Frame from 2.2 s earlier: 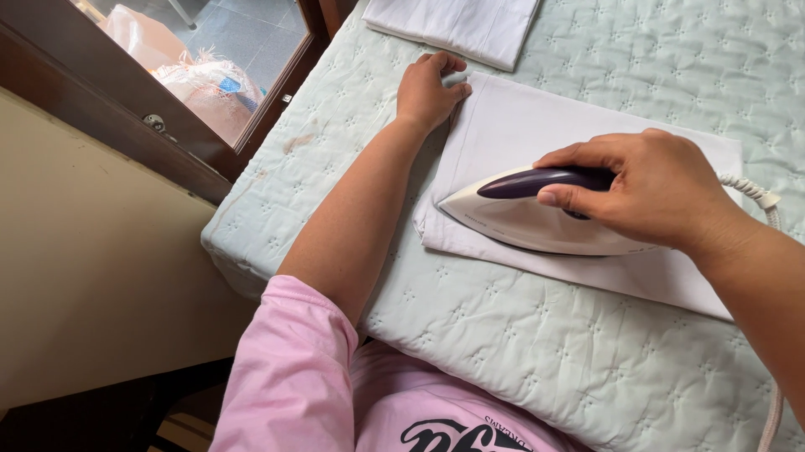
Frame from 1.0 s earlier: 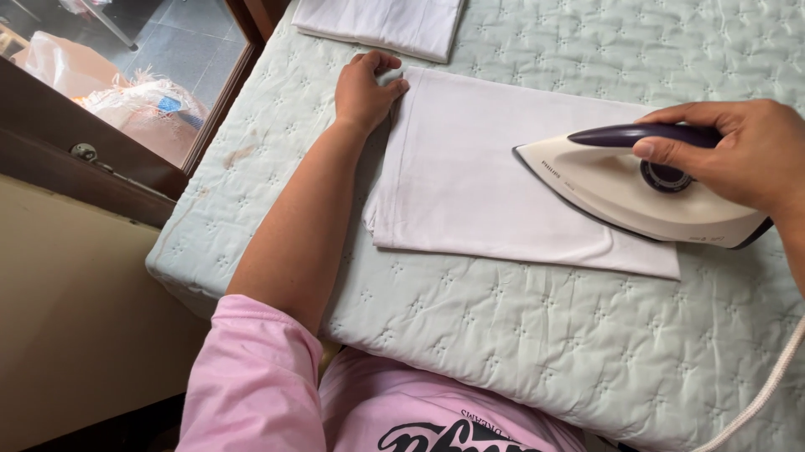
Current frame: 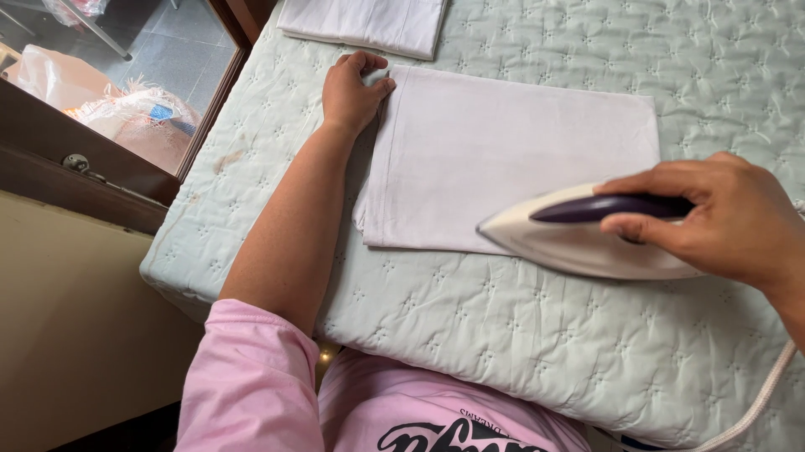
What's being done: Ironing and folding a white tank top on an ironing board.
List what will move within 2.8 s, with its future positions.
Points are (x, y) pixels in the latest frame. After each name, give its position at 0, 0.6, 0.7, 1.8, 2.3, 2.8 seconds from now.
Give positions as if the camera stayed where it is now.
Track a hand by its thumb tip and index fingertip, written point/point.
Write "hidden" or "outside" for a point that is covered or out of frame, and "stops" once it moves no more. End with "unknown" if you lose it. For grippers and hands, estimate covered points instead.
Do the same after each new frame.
white and purple iron: (616, 232) (651, 142) (652, 130) hidden outside outside
right hand: (610, 226)/(604, 190) (645, 93)/(664, 74) (636, 80)/(663, 62) unknown

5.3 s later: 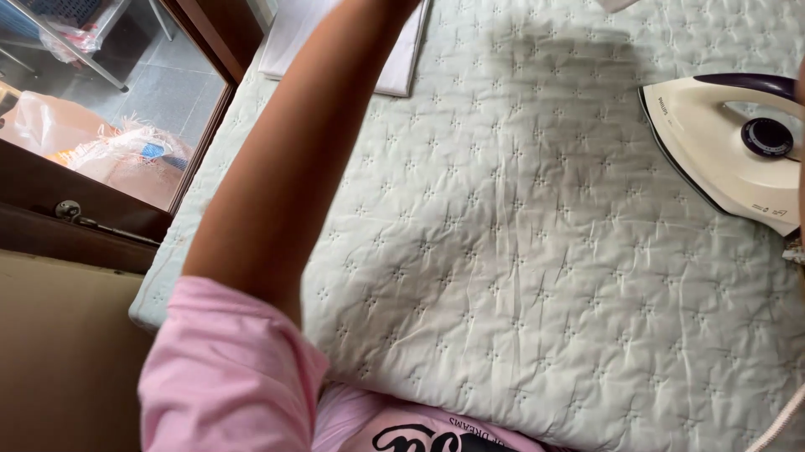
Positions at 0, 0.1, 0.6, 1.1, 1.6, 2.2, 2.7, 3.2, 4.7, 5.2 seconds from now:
white and purple iron: (738, 144) (738, 144) (738, 144) (738, 144) (738, 144) (738, 144) (738, 144) (738, 144) (611, 126) (527, 107)
white tank top: hidden (597, 36) (524, 131) (520, 173) stops

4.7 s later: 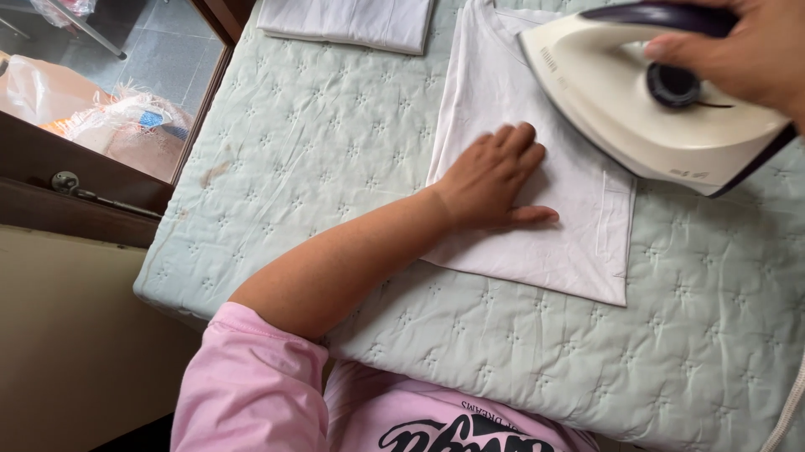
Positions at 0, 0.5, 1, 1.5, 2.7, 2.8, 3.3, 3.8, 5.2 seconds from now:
white and purple iron: (654, 98) (560, 83) (557, 79) (580, 139) (547, 171) (546, 195) (548, 219) (523, 242) (661, 106)
left hand: (557, 220)/(529, 162) (549, 230)/(530, 207) (404, 41)/(420, 53) (403, 46)/(420, 53) (399, 43)/(420, 53) (398, 42)/(420, 51) (398, 44)/(420, 53) (400, 46)/(420, 53) (471, 96)/(466, 78)
right hand: (650, 42)/(664, 4) (542, 24)/(602, 26) (537, 29)/(593, 18) (567, 95)/(562, 61) (527, 145)/(516, 105) (529, 168)/(510, 129) (545, 194)/(511, 159) (524, 236)/(474, 203) (663, 45)/(717, 38)

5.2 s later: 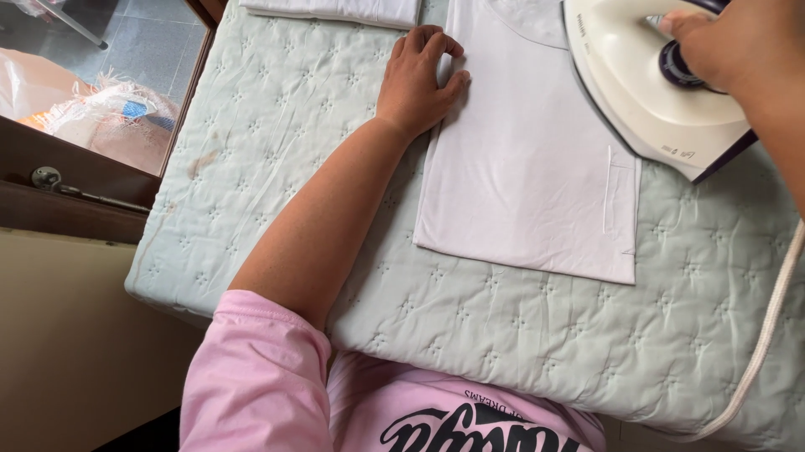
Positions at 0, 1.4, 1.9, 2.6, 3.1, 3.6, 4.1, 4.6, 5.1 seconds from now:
white and purple iron: (660, 82) hidden (765, 60) (765, 60) (765, 60) (765, 60) hidden hidden hidden
white tank top: (538, 132) (538, 132) (544, 128) (545, 117) (553, 105) (528, 94) (510, 16) outside outside
left hand: (462, 76)/(457, 58) (467, 77)/(447, 44) (464, 69)/(429, 84) (474, 110)/(441, 94) (473, 109)/(460, 54) (456, 102)/(449, 20) (436, 65)/outside outside outside

